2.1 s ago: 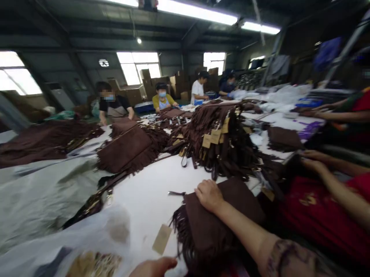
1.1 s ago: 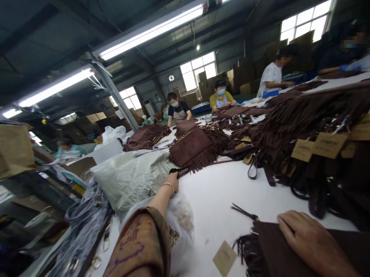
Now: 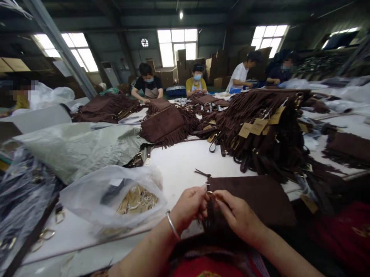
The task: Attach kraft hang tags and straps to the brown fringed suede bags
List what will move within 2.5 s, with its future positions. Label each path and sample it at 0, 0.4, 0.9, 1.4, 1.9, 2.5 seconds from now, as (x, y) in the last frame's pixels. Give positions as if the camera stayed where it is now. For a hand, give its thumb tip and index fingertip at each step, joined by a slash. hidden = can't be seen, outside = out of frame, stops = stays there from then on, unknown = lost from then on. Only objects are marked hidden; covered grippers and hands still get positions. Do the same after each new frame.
brown wrist strap with metal clasp: (210, 208) (207, 212) (223, 203) (228, 199) (226, 195) (211, 189)
brown fringed suede bag: (251, 200) (251, 200) (248, 203) (248, 200) (250, 202) (246, 206)
left hand: (207, 187)/(209, 202) (206, 201)/(203, 211) (197, 188)/(200, 196) (208, 184)/(208, 185) (206, 183)/(207, 188) (205, 186)/(208, 189)
right hand: (219, 203)/(212, 199) (212, 209)/(204, 199) (219, 202)/(213, 195) (225, 197)/(219, 191) (223, 193)/(217, 188) (214, 187)/(209, 184)

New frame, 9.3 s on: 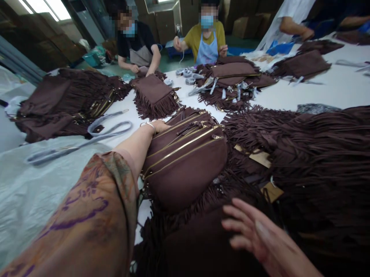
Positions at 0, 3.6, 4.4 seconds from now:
brown fringed suede bag: hidden (283, 233) outside
left hand: (177, 129)/(169, 129) outside unknown
right hand: (246, 204)/(229, 190) outside unknown

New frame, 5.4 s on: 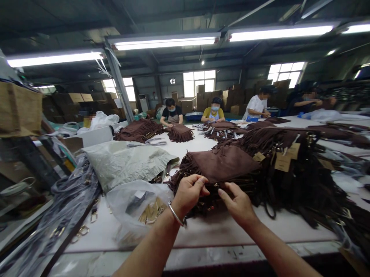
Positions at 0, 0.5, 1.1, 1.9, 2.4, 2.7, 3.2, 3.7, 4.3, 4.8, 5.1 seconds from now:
brown fringed suede bag: (223, 165) (225, 167) (226, 166) (225, 167) (228, 170) stops
kraft hang tag with string: hidden hidden hidden hidden hidden hidden hidden (142, 189) (172, 198) (216, 235) (218, 230)
left hand: (206, 179)/(208, 183) (202, 193)/(204, 192) (212, 186)/(217, 185) (220, 182)/(218, 190) (218, 193)/(215, 203) (165, 203)/(166, 206) (158, 204)/(156, 208) (141, 183)/(141, 188) (175, 187)/(175, 189) (221, 227)/(217, 231) (232, 239)/(230, 225)
right hand: (221, 190)/(219, 186) (231, 196)/(226, 203) (236, 198)/(232, 205) (235, 201)/(232, 204) (240, 206)/(233, 208) (243, 220)/(240, 217) (234, 243)/(232, 239) (234, 242)/(232, 238) (232, 244)/(226, 233) (228, 242)/(224, 247) (227, 234)/(222, 239)

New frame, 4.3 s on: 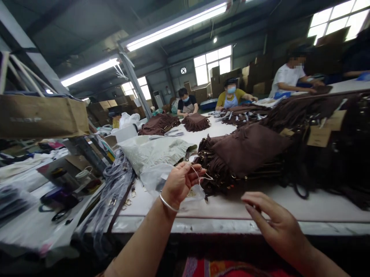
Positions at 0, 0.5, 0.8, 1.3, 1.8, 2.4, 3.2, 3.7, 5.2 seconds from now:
kraft hang tag with string: (190, 172) (235, 206) (236, 202) (239, 196) (249, 226) (249, 209) (255, 205) hidden (242, 185)
left hand: (192, 163)/(192, 165) (239, 197)/(234, 200) (249, 205)/(247, 195) (238, 187)/(238, 193) (231, 172)/(235, 173) (234, 164)/(233, 169) (241, 164)/(240, 170) (236, 168)/(237, 166) (223, 158)/(223, 160)
right hand: (249, 209)/(243, 200) (245, 207)/(240, 211) (244, 203)/(240, 208) (246, 194)/(243, 199) unknown

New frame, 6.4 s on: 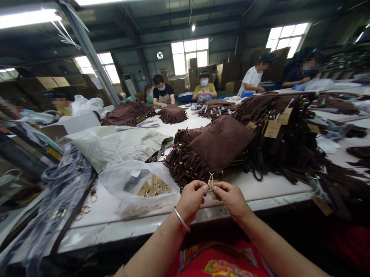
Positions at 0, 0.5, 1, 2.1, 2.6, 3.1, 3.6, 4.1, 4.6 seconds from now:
kraft hang tag with string: (214, 191) (216, 187) (198, 179) (215, 201) (215, 201) (215, 201) hidden hidden hidden
brown wrist strap with gold clasp: hidden hidden hidden hidden (164, 145) (155, 140) (237, 189) (241, 208) (234, 207)
left hand: (210, 185)/(206, 189) (214, 198)/(215, 199) (206, 186)/(210, 187) (162, 152)/(159, 151) (166, 149)/(163, 149) (160, 142)/(165, 144) (244, 193)/(242, 199) (243, 198)/(235, 211) (228, 198)/(226, 206)
right hand: (212, 186)/(210, 188) (220, 184)/(215, 182) (224, 185)/(221, 173) unknown

